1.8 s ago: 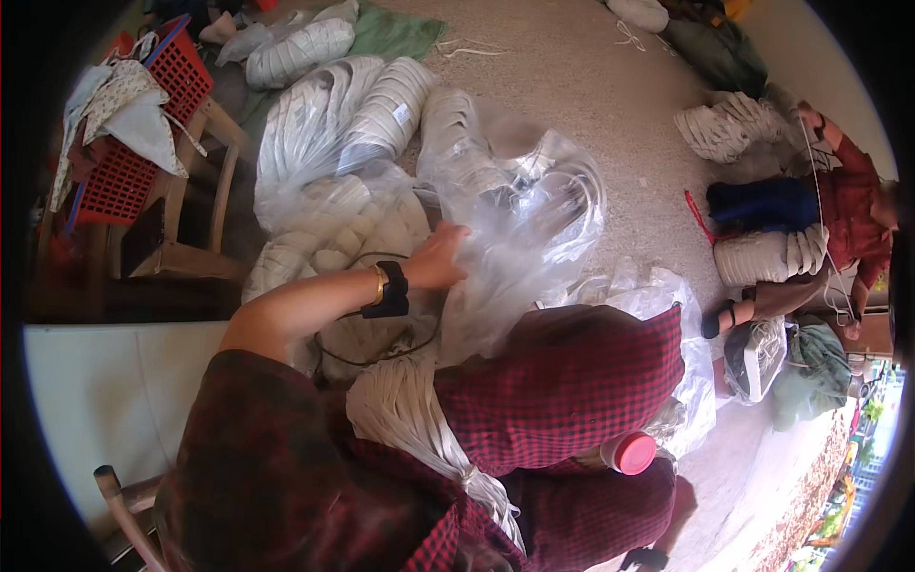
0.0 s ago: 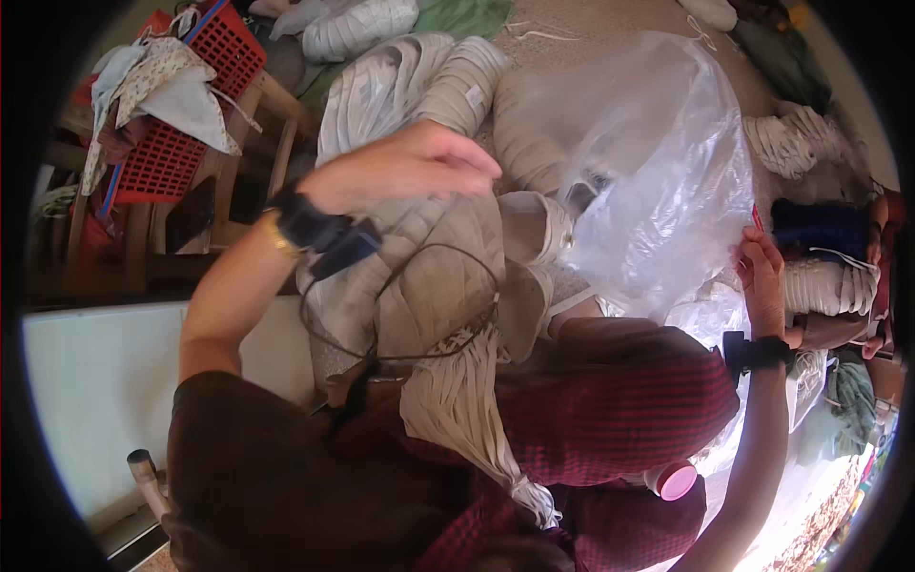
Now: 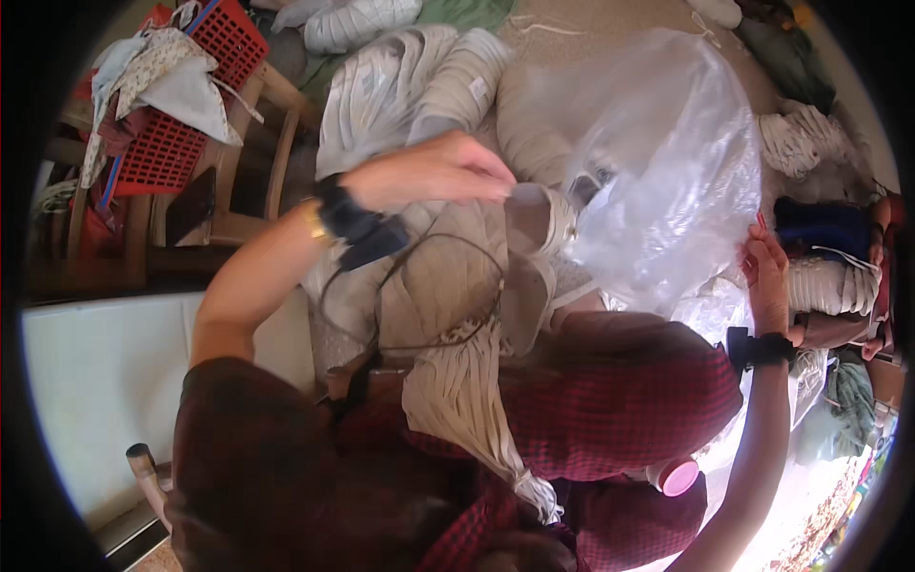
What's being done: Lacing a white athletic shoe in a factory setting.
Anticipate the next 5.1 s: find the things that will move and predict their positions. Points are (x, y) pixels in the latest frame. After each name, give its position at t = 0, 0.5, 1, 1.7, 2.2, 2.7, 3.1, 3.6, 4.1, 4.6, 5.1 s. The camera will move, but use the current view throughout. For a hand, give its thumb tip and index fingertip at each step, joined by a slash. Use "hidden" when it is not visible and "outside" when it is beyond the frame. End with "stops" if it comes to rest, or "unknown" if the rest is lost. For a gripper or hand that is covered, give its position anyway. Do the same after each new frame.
large clear plastic bag: (655, 179) (664, 201) (679, 208) stops
nested white shoe uppers: (540, 219) (566, 195) (647, 126) (769, 217) (699, 267) (816, 274) (870, 348) (842, 474) (817, 471) (759, 496) (772, 496)
white shoe upper: (528, 300) (528, 300) (528, 300) (570, 293) (588, 289) (608, 213) (842, 444) (795, 508) (782, 497) (701, 504) (719, 519)
left hand: (501, 193)/(506, 188) (570, 213)/(567, 215) (634, 84)/(656, 91) (753, 110)/(789, 190) (621, 249)/(606, 261) (580, 211)/(601, 198) (812, 377)/(827, 349) (790, 474)/(801, 464) (785, 469)/(800, 456) (747, 461)/(759, 467) (769, 472)/(771, 477)
right hand: (749, 238)/(744, 228) (761, 283)/(756, 271) (756, 241)/(751, 223) (766, 282)/(773, 214) (731, 297)/(733, 250) (845, 314)/(831, 278) (871, 398)/(860, 336) unknown

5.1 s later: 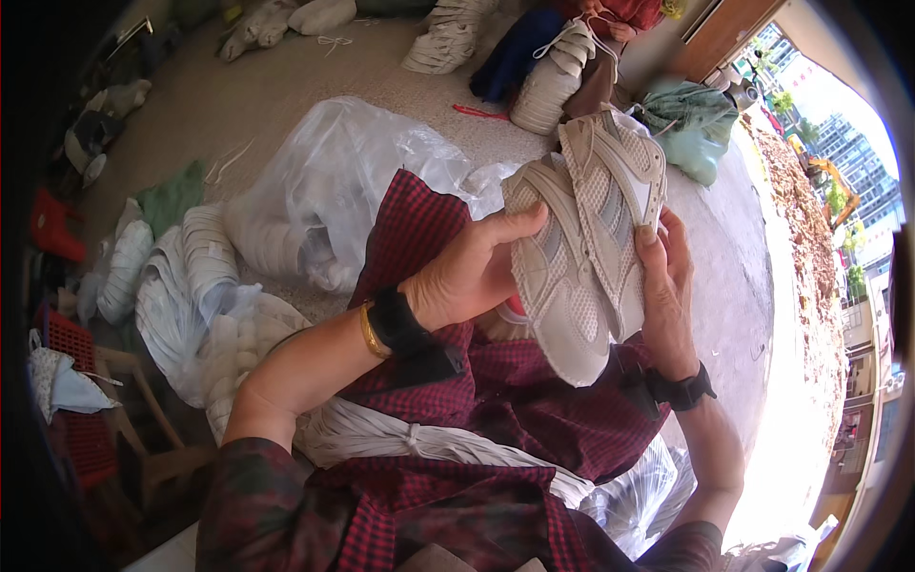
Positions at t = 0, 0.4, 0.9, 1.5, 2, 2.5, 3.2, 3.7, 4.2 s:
large clear plastic bag: (336, 186) (336, 186) (336, 186) (336, 186) (336, 186) (335, 189) (346, 194) (385, 157) (384, 130)
nested white shoe uppers: (619, 207) (628, 221) (605, 208) (557, 278) (519, 315) (536, 309) stops
white shoe upper: (555, 272) (564, 267) (546, 285) (503, 332) (491, 362) (499, 353) stops
stack of white shoe uppers: hidden hidden hidden hidden hidden hidden (331, 172) (331, 172) (350, 175)
left hand: (541, 203)/(579, 203) (571, 229)/(584, 215) (562, 232)/(582, 214) (544, 260)/(568, 236) (412, 156)/(432, 168) (439, 226)/(456, 218) (272, 211)/(269, 183) (352, 246)/(354, 245) (383, 186)/(372, 204)
right hand: (637, 228)/(647, 204) (644, 242)/(639, 225) (600, 261)/(622, 230) (579, 281)/(595, 223) (538, 322)/(539, 268) (529, 183)/(523, 167) (429, 136)/(410, 113) (451, 44)/(434, 25) (499, 33)/(493, 7)

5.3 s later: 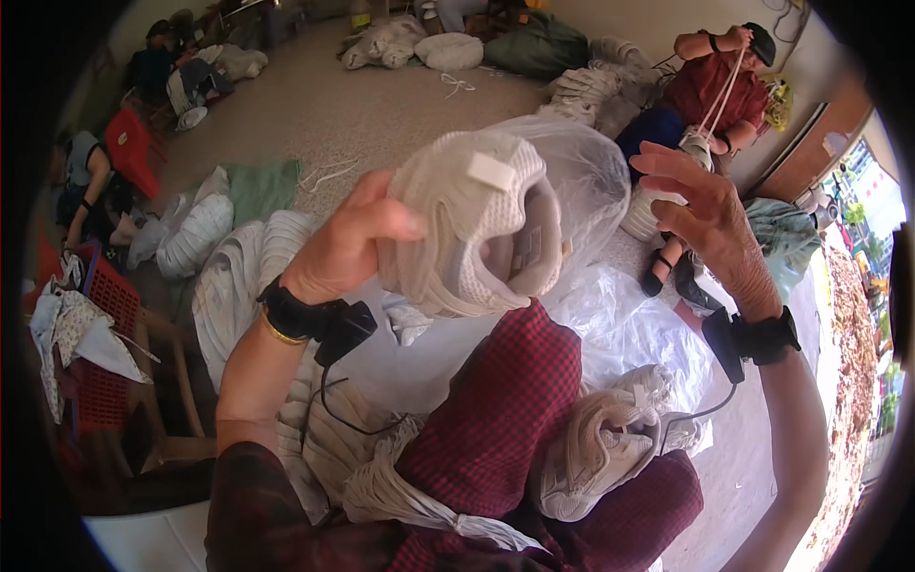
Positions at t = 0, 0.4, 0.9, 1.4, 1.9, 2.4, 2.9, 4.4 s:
stack of white shoe uppers: (469, 222) (711, 528) outside (669, 533) (646, 514) (622, 488) (606, 516) (608, 481)
left hand: (407, 213)/(459, 187) (529, 174)/(656, 208) (693, 368)/(676, 370) (663, 350)/(656, 361) (636, 381)/(626, 362) (621, 360)/(613, 348) (671, 374)/(646, 349) (598, 411)/(591, 393)
right hand: (664, 208)/(642, 160) (805, 392)/(726, 330) (675, 451)/(650, 420) (598, 477)/(612, 439) (787, 395)/(786, 380) unknown

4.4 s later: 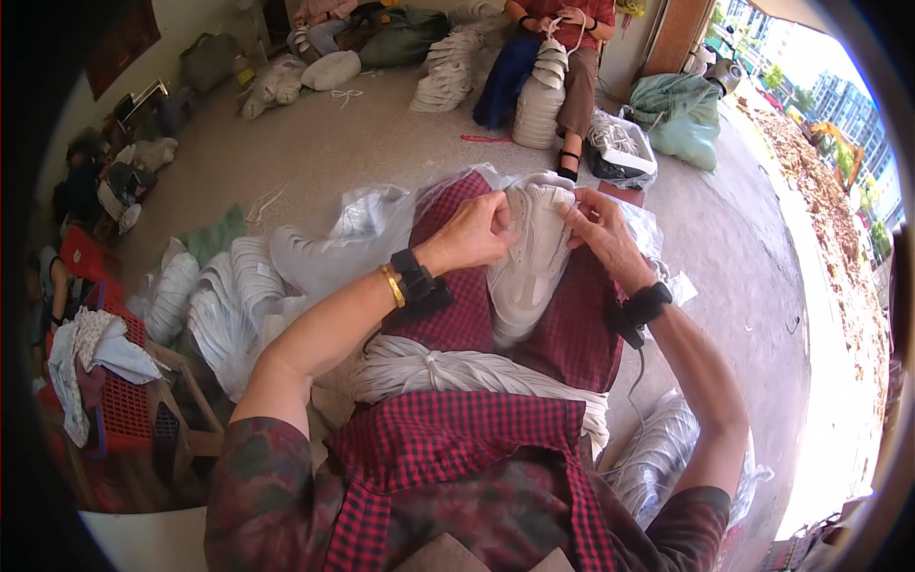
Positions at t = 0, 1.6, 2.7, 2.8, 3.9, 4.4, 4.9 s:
stack of white shoe uppers: (529, 257) (513, 244) stops
white shoelace: hidden (582, 315) (619, 350) (604, 296) (589, 275) (585, 274) (577, 272)
left hand: (514, 237)/(501, 225) (547, 332)/(540, 353) (618, 331)/(605, 333) (589, 275)/(579, 262) (385, 396)/(385, 391) (468, 451)/(464, 445) (382, 387)/(383, 384)
right hand: (559, 212)/(564, 206) (623, 299)/(622, 316) (655, 284)/(614, 267) (625, 296)/(607, 321) (618, 275)/(606, 294) (611, 278)/(600, 293) (604, 276)/(588, 291)

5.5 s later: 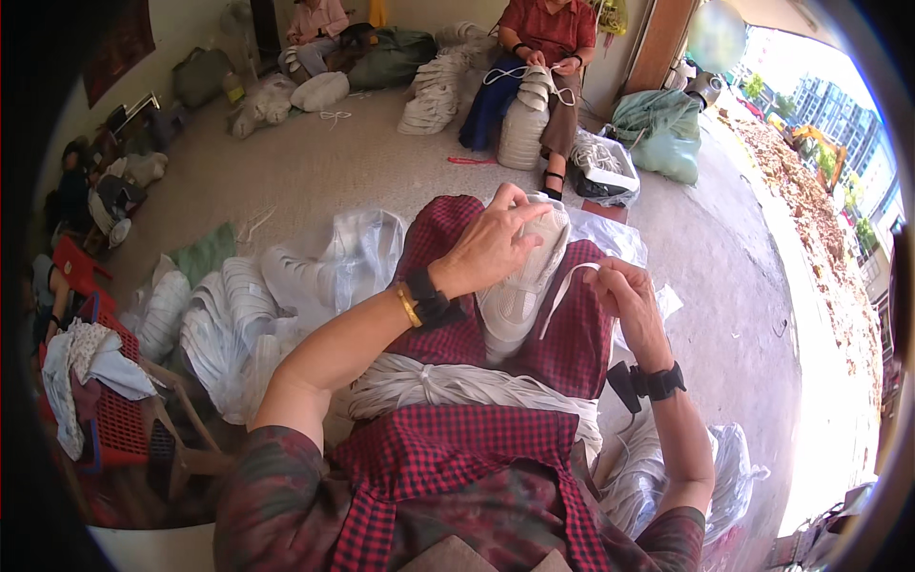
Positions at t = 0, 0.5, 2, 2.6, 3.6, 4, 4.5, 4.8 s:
white shoelace: (570, 276) (559, 270) (538, 279) (539, 271) (534, 274) (533, 276) (528, 274) (524, 273)
left hand: (533, 237)/(547, 208) (530, 231)/(532, 207) (506, 258)/(501, 259) (511, 260)/(506, 260) stops
right hand: (601, 273)/(584, 288) (572, 274)/(563, 277) (543, 282)/(549, 280) (544, 272)/(552, 275) (539, 277)/(546, 281) (540, 274)/(549, 277) (535, 274)/(545, 278) (530, 275)/(544, 274)

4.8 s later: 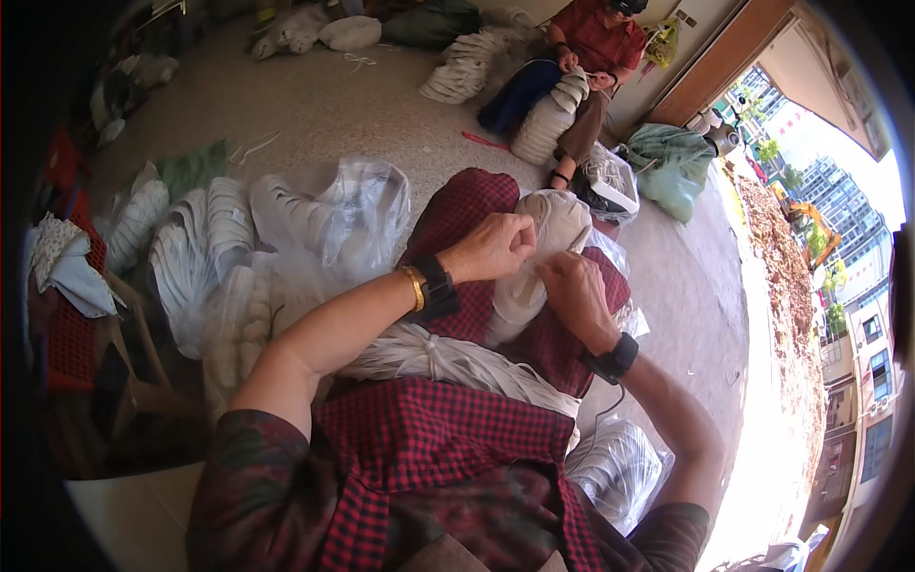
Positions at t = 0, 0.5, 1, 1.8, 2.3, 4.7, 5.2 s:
white shoelace: (536, 265) (536, 263) (520, 265) (531, 251) (396, 209) (504, 251) (572, 287)
left hand: (531, 248)/(526, 245) (525, 262)/(528, 253) (497, 237)/(495, 232) (514, 257)/(515, 251) unknown
right hand: (542, 268)/(553, 270) (544, 281)/(545, 277) (541, 281)/(551, 266) (541, 271)/(540, 267) (564, 295)/(568, 283) (748, 480)/(747, 478) (771, 512)/(778, 505)

